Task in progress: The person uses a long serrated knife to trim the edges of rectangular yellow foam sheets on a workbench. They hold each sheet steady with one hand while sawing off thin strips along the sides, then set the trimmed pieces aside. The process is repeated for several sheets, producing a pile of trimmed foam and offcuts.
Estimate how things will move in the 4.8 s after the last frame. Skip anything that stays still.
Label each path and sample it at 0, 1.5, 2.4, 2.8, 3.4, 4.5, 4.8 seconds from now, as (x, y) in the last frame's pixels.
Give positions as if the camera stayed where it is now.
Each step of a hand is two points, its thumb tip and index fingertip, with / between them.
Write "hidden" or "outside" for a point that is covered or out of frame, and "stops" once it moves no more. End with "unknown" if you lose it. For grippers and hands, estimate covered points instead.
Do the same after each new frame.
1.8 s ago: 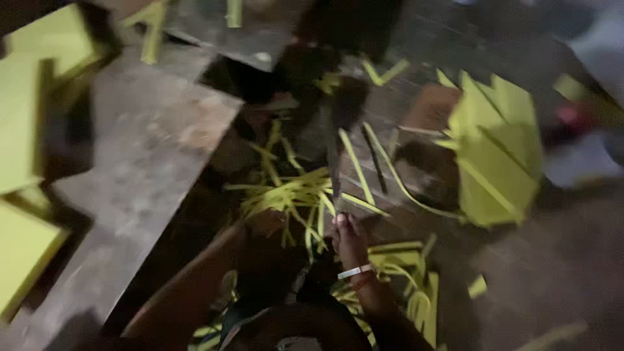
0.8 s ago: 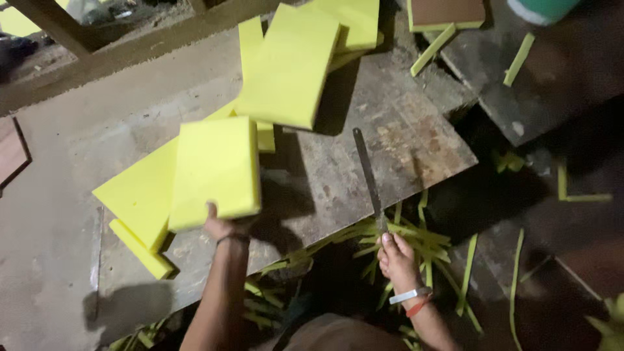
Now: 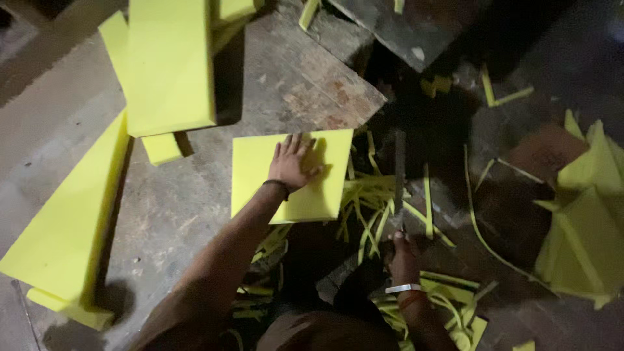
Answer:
long serrated knife: (400, 185) (317, 217) (345, 183) (337, 135) (323, 188) (393, 189) (369, 183)
squarish yellow foam sheet: (290, 175) (298, 172) (296, 183) (303, 161) (304, 159) (297, 188) (302, 158)
left hand: (316, 166)/(307, 137) (310, 158)/(306, 134) (278, 155)/(253, 136) (303, 148)/(287, 125) (301, 152)/(287, 127) (307, 220)/(294, 176) (340, 171)/(317, 134)
right hand: (396, 232)/(393, 235) (322, 252)/(313, 258) (348, 230)/(341, 232) (340, 177)/(334, 181) (322, 233)/(328, 226) (368, 246)/(358, 249) (361, 231)/(358, 244)

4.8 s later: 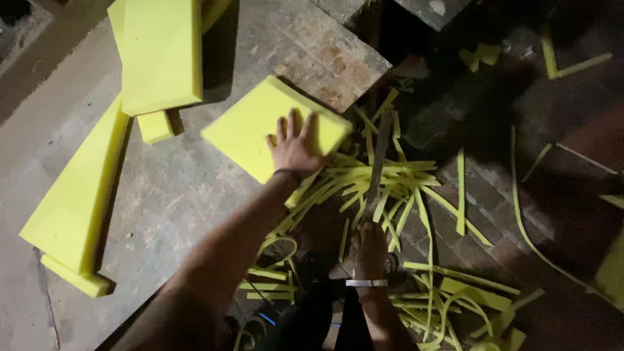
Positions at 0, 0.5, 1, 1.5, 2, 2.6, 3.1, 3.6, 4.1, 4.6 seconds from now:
long serrated knife: (379, 168) (351, 111) (342, 122) (321, 176) (341, 191) (367, 79) (349, 117) (338, 117) (328, 136) (322, 172)
squarish yellow foam sheet: (276, 134) (279, 133) (281, 133) (282, 131) (280, 164) (297, 137) (294, 137) (296, 134) (301, 132) (309, 128)
left hand: (340, 153)/(316, 111) (309, 137)/(301, 107) (311, 137)/(303, 107) (312, 133)/(305, 104) (313, 155)/(294, 130) (319, 133)/(304, 98) (315, 136)/(300, 100) (313, 130)/(300, 99) (308, 122)/(305, 97) (315, 119)/(313, 93)
right hand: (367, 222)/(363, 237) (348, 167)/(347, 169) (332, 185)/(326, 185) (312, 229)/(309, 226) (318, 244)/(312, 252) (361, 128)/(355, 136) (341, 164)/(341, 159) (330, 186)/(331, 170) (317, 211)/(319, 211) (313, 242)/(308, 244)

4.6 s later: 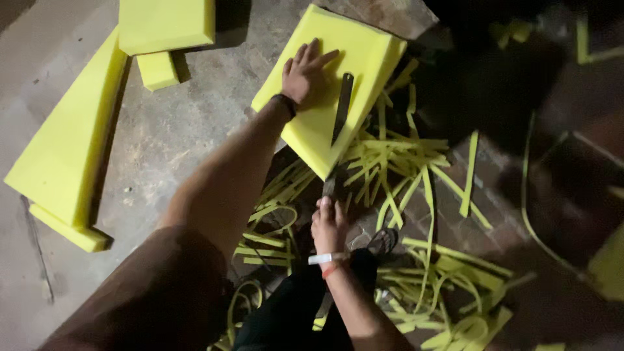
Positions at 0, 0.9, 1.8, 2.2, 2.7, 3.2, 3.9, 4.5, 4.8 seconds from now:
long serrated knife: (337, 138) (500, 171) (519, 153) (296, 101) (271, 118) (214, 124) (370, 105) (424, 80) (411, 64)
squarish yellow foam sheet: (329, 88) (360, 74) outside stops
triangular yellow foam sheet: (70, 148) (70, 148) (70, 148) (70, 148) (48, 138) (32, 122) (271, 116) (301, 99) (308, 97)
left hand: (337, 78)/(337, 47) (363, 128)/(360, 127) (375, 172)/(374, 169) (195, 148)/(201, 144) (142, 157)/(85, 144) (68, 142)/(54, 131) (304, 167)/(310, 146) (331, 97)/(327, 64) (318, 106)/(315, 72)
right hand: (323, 212)/(318, 214) (471, 241)/(459, 242) (496, 232)/(481, 231) (336, 167)/(331, 179) (306, 173)/(304, 183) (258, 173)/(259, 184) (359, 186)/(347, 194) (404, 127)/(398, 132) (391, 114)/(383, 118)

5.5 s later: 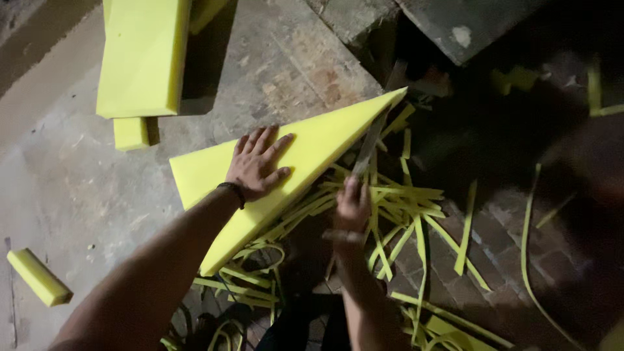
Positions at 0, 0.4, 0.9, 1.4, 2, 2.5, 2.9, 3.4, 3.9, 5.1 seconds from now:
long serrated knife: (376, 127) (349, 157) (326, 171) (310, 174) (265, 236) (230, 270) (400, 259) (365, 214) (362, 195) (315, 219)
triangular yellow foam sheet: (263, 175) (267, 173) (259, 178) (268, 174) (253, 192) (260, 184) (244, 191) (238, 228) (251, 217) (244, 203)
left hand: (289, 170)/(288, 134) (290, 169)/(289, 133) (297, 164)/(296, 129) (302, 140)/(309, 115) (290, 127)/(314, 107) (310, 147)/(314, 114) (256, 177)/(227, 139) (280, 204)/(276, 166) (287, 150)/(271, 120) (292, 176)/(293, 147)
right hand: (355, 176)/(350, 176) (329, 199)/(331, 200) (304, 219)/(311, 216) (279, 241)/(290, 236) (232, 291)/(243, 285) (214, 313)/(216, 308) (337, 300)/(330, 295) (334, 271)/(330, 267) (320, 256)/(332, 242) (297, 258)/(301, 249)

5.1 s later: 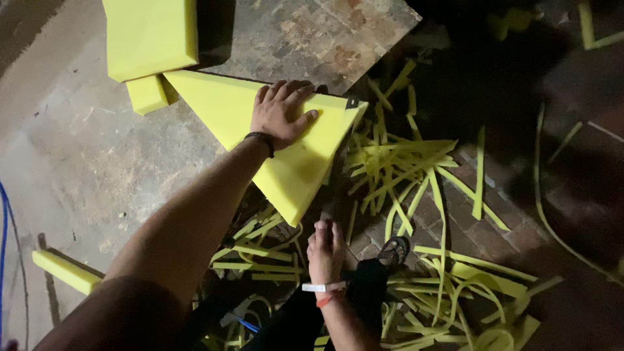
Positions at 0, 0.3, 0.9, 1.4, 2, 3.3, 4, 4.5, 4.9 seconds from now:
long serrated knife: (339, 164) (344, 135) (303, 224) (321, 169) (305, 172) (404, 28) (367, 66) (349, 74) (329, 113)
triangular yellow foam sheet: (278, 135) (281, 135) (286, 132) (274, 144) (270, 144) (319, 83) (321, 74) (324, 70) (329, 65)
left hand: (315, 115)/(312, 88) (318, 112)/(313, 85) (323, 108)/(315, 81) (315, 112)/(302, 91) (310, 111)/(296, 95) (337, 63)/(321, 27) (340, 58)/(323, 25) (336, 42)/(323, 17) (317, 74)/(317, 51)
right hand: (327, 204)/(329, 198) (321, 210)/(328, 205) (291, 267)/(298, 259) (299, 242)/(295, 246) (288, 251)/(284, 253) (374, 98)/(371, 98) (342, 137)/(347, 133) (323, 157)/(323, 164) (300, 208)/(303, 203)

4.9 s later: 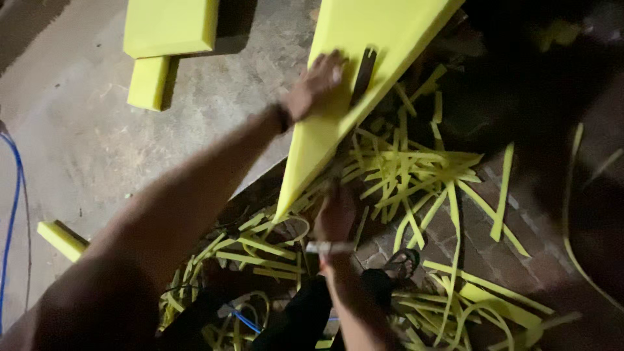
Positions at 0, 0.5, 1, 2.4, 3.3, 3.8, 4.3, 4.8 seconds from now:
long serrated knife: (353, 115) (335, 129) (303, 204) (518, 251) (457, 129) (329, 62) (406, 55) (495, 90)
triangular yellow foam sheet: (359, 63) (361, 63) (374, 45) (567, 112) outside stops
long rectangular yellow foam sheet: (172, 23) (172, 23) (172, 23) (172, 23) (172, 23) (172, 23) outside (328, 95)
left hand: (346, 72)/(348, 47) (346, 82)/(353, 56) (361, 86)/(383, 60) (434, 237)/(444, 221) (303, 134)/(308, 136) (197, 50)/(219, 58) (214, 40)/(225, 36) (255, 105)/(236, 86)
right hand: (312, 213)/(315, 208) (303, 213)/(297, 220) (286, 261)/(292, 255) (484, 301)/(478, 297) (456, 194)/(450, 200) (356, 131)/(353, 141) (404, 131)/(398, 138) (461, 172)/(451, 175)

